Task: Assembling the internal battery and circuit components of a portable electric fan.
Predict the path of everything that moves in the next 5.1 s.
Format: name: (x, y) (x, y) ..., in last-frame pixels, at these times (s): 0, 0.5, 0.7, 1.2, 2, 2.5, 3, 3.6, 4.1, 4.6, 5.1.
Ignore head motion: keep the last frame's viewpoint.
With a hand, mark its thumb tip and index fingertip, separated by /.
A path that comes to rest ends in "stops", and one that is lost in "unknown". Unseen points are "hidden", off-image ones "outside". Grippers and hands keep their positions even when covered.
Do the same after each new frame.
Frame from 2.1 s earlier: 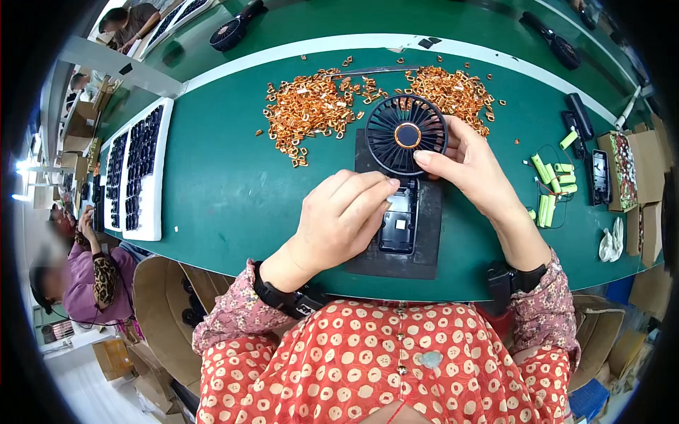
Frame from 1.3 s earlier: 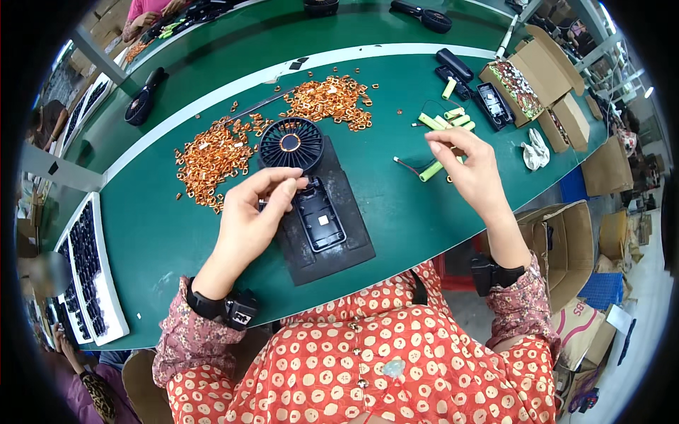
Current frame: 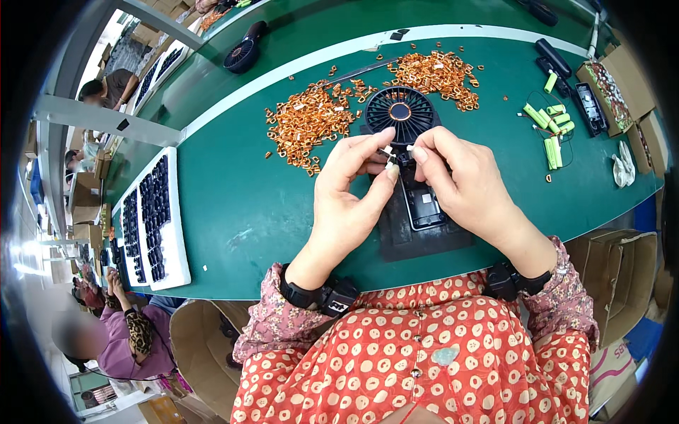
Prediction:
small circuit board with display: (394, 155) (396, 157) (399, 155) (394, 152) (414, 164) (419, 147) (416, 156) (413, 158) (410, 159) stops
green battery with wires: hidden (444, 195) (444, 197) (437, 198) (470, 146) (469, 187) (473, 195) hidden hidden hidden hidden
left hand: (400, 170)/(396, 138) (395, 167)/(401, 135) (398, 170)/(403, 137) (394, 160)/(396, 130) (421, 173)/(416, 118) (403, 173)/(396, 136) (396, 182)/(402, 164) (405, 192)/(408, 176) (406, 194)/(397, 182) stops
right hand: (424, 150)/(428, 158) (418, 148)/(415, 172) (417, 149)/(417, 173) (411, 142)/(405, 165) (448, 143)/(447, 134) (443, 146)/(451, 146) (434, 161)/(441, 161) (430, 161)/(440, 160) (428, 159)/(436, 157) (426, 161)/(436, 159) (428, 165)/(440, 163)

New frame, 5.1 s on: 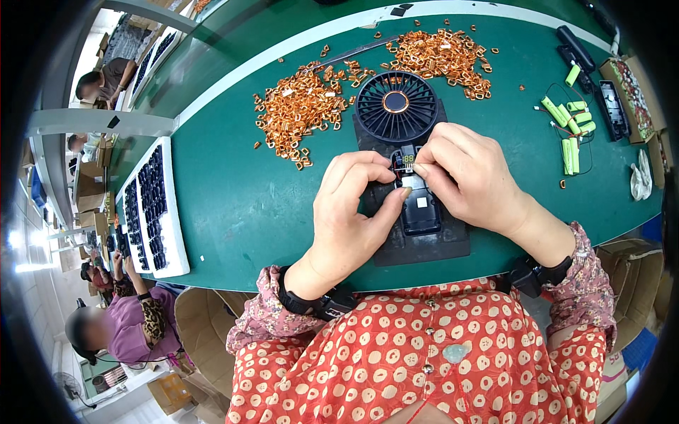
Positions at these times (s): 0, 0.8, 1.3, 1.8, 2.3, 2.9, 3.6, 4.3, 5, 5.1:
green battery with wires: hidden hidden (474, 191) (473, 192) (473, 197) (475, 185) (478, 201) (475, 209) (452, 213) (447, 216)
left hand: (403, 192)/(393, 177) (402, 190)/(414, 167) (394, 188)/(423, 159) (392, 193)/(429, 167) (400, 223)/(407, 178) (427, 246)/(417, 165) (432, 236)/(423, 162) (433, 233)/(423, 161) (430, 195)/(428, 150) (428, 194)/(427, 152)
right hand: (428, 162)/(442, 162) (431, 162)/(436, 157) (474, 139)/(471, 140) (467, 161)/(466, 152) (466, 216)/(465, 158) (470, 196)/(466, 152) (489, 199)/(479, 182) (482, 212)/(482, 197) (461, 213)/(445, 184) (455, 228)/(444, 182)

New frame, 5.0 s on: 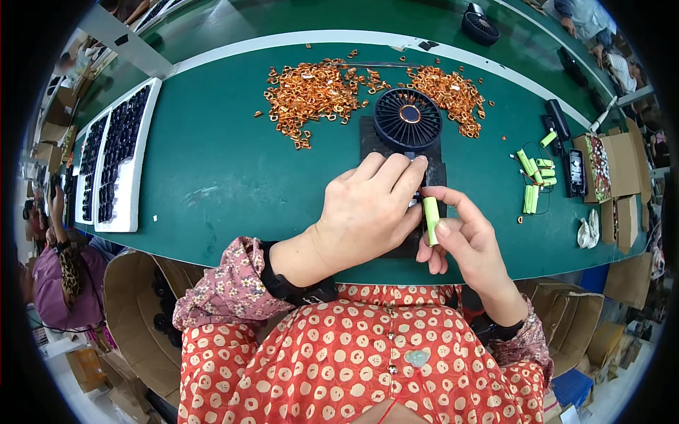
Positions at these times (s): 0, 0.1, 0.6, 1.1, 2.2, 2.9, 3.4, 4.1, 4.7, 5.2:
green battery with wires: (432, 220) (428, 221) (419, 210) (414, 210) (413, 207) (412, 209) (413, 209) (410, 205) stops
left hand: (416, 201)/(429, 161) (414, 200)/(427, 163) (402, 196)/(403, 188) (402, 202)/(403, 190) (403, 196)/(401, 189) (402, 190)/(401, 188) (402, 196)/(409, 187) (338, 147)/(339, 139) (301, 131)/(303, 129) (299, 125)/(301, 120)
right hand: (443, 220)/(429, 195) (436, 231)/(430, 192) (421, 233)/(426, 182) (425, 222)/(424, 184) (418, 217)/(424, 189) (416, 220)/(419, 191) (416, 219)/(420, 189) (418, 217)/(419, 186) (476, 167)/(474, 158) (482, 134)/(485, 134)

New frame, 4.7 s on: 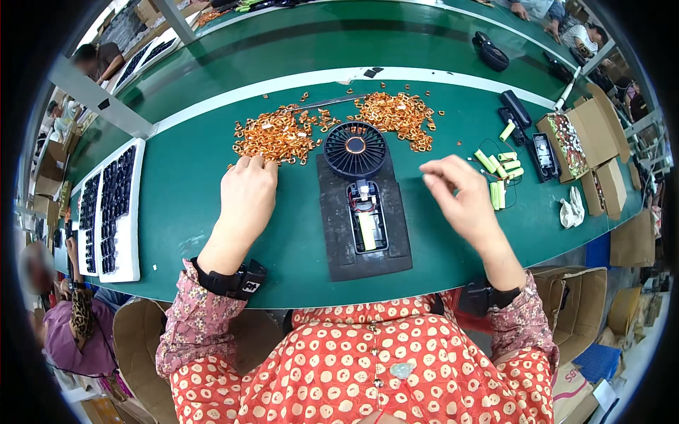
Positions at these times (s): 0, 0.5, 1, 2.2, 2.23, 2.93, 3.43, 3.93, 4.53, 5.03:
small copper-colored loop: hidden hidden hidden (124, 178) (125, 180) (155, 180) (157, 174) (163, 172) (104, 164) hidden
small copper-colored loop: hidden (432, 146) (437, 162) hidden hidden hidden (223, 303) (227, 299) (260, 328) (333, 254)
left hand: (271, 176)/(273, 174) (270, 171)/(270, 166) (304, 204)/(305, 199) (118, 186)/(123, 180) (118, 187)/(123, 182) (149, 182)/(155, 180) (154, 179)/(158, 170) (158, 176)/(163, 169) (96, 185)/(95, 163) (272, 187)/(276, 178)
right hand: (434, 180)/(431, 171) (441, 146)/(444, 145) (448, 160)/(454, 160) (230, 310)/(223, 309) (231, 311)/(224, 311) (226, 297)/(222, 292) (228, 296)/(224, 292) (232, 292)/(229, 287) (268, 324)/(263, 319) (379, 223)/(380, 221)

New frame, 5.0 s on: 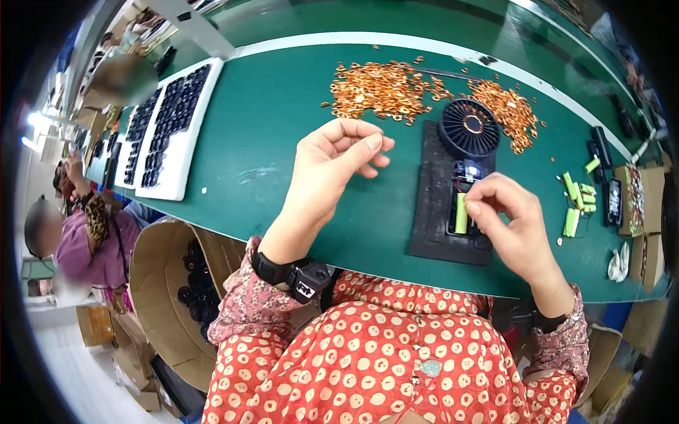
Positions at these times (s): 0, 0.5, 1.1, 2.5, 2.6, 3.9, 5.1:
small copper-colored loop: (424, 227) (504, 179) (498, 180) (487, 181) stops
left hand: (383, 133)/(387, 126) (444, 171)/(442, 168) (448, 178)/(447, 173) (447, 175)/(453, 166) (448, 175)/(452, 166) (374, 142)/(376, 137) (203, 133)/(200, 131)
right hand: (478, 207)/(479, 206) (506, 185)/(504, 185) (499, 186)/(498, 185) (493, 186)/(500, 184) (493, 186)/(500, 183) (505, 178)/(504, 177) (531, 198)/(530, 200)

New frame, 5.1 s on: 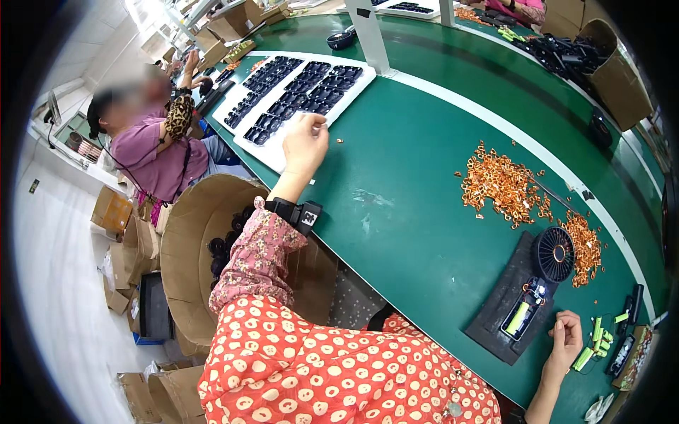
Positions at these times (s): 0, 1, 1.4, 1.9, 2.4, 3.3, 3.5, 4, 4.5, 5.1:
dark blue fan handle cover: hidden hidden (255, 136) (512, 264) (513, 341) (533, 287) (534, 309) (529, 309) (526, 307) (520, 302)
left hand: (331, 126)/(329, 123) (310, 121)/(297, 113) (275, 141)/(243, 120) (496, 306)/(521, 196) (525, 257)/(524, 283) (524, 301)/(539, 268) (528, 321)/(551, 300) (525, 328)/(554, 297) (524, 332)/(551, 291) (525, 291)/(543, 255)
right hand: (565, 321)/(563, 323) (565, 320)/(563, 323) (567, 319)/(564, 322) (566, 300)/(521, 280) (556, 320)/(515, 334) (606, 305)/(575, 307) (605, 306)/(577, 308) (589, 305)/(562, 311) (565, 297)/(556, 295) (538, 289)/(541, 286)

